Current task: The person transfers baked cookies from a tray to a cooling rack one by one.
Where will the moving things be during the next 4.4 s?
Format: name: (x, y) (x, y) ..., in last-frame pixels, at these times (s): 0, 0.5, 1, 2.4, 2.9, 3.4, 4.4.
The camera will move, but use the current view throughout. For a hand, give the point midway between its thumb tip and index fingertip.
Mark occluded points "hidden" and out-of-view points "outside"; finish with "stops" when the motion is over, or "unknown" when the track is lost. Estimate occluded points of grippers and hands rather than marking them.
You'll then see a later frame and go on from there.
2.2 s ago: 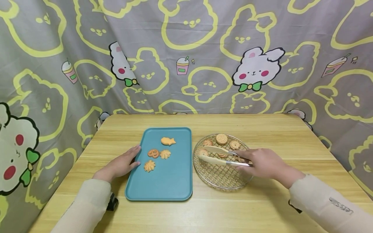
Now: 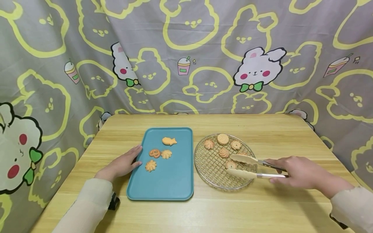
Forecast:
metal tongs with cream tips: (256, 168) (254, 167) (244, 166) (207, 156) (195, 156) (188, 156) (184, 156)
right hand: (269, 172) (265, 170) (253, 168) (214, 157) (203, 158) (195, 158) (190, 158)

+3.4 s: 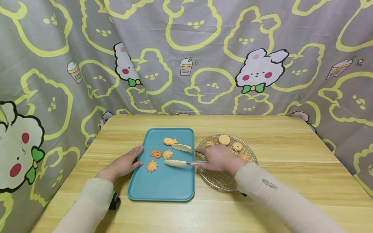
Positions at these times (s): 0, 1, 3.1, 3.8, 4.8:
metal tongs with cream tips: (189, 157) (186, 156) (221, 155) (227, 159) (228, 158)
flower-shaped cookie: (167, 155) (167, 154) (200, 149) (206, 154) (206, 156)
right hand: (196, 158) (192, 159) (231, 158) (237, 163) (238, 161)

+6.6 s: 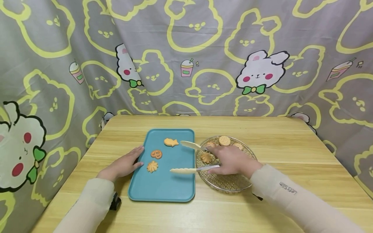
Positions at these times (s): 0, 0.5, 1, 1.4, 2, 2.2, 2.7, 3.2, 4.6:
metal tongs with cream tips: (198, 159) (188, 163) (180, 167) (177, 166) (173, 166) (172, 165) (173, 167) (178, 160) (212, 154)
flower-shaped cookie: (153, 167) (153, 167) (153, 167) (153, 167) (153, 167) (153, 167) (152, 167) (156, 160) (189, 151)
right hand: (207, 160) (195, 164) (188, 167) (184, 168) (179, 167) (179, 167) (179, 168) (185, 163) (220, 157)

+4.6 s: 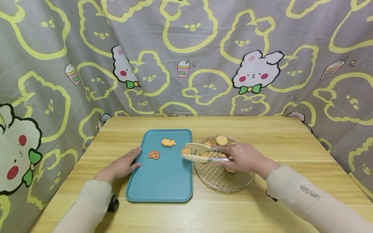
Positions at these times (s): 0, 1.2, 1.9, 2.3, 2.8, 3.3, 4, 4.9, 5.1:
metal tongs with cream tips: (209, 154) (235, 158) (239, 164) (239, 164) (235, 161) (226, 160) (207, 156) (184, 155) (182, 155)
flower-shaped cookie: (186, 151) (212, 156) (216, 161) (216, 163) (216, 164) (216, 164) (216, 164) hidden hidden
right hand: (217, 157) (246, 161) (249, 166) (247, 166) (245, 163) (237, 161) (216, 159) (192, 156) (189, 156)

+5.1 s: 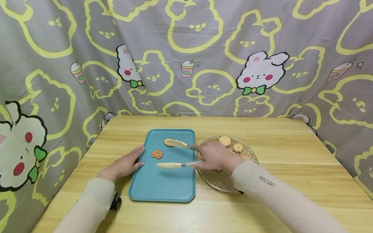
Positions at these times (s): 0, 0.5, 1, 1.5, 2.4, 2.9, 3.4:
metal tongs with cream tips: (185, 155) (177, 156) (174, 156) (174, 155) (185, 154) (199, 158) (210, 161)
brown pretzel-shaped cookie: (157, 154) (157, 154) (157, 154) (157, 153) (164, 152) (178, 154) (188, 158)
right hand: (192, 157) (184, 158) (180, 158) (179, 158) (192, 157) (207, 160) (220, 164)

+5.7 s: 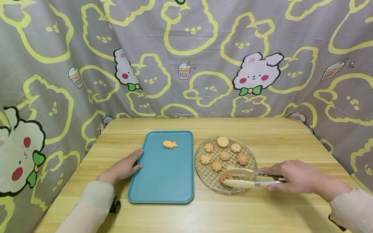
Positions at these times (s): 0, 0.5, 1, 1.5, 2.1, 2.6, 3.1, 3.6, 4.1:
metal tongs with cream tips: (255, 178) (255, 177) (249, 173) (236, 168) (219, 161) (203, 155) (192, 151) (185, 148) (182, 148)
right hand: (265, 181) (265, 179) (260, 175) (245, 169) (227, 162) (211, 157) (199, 152) (191, 149) (187, 148)

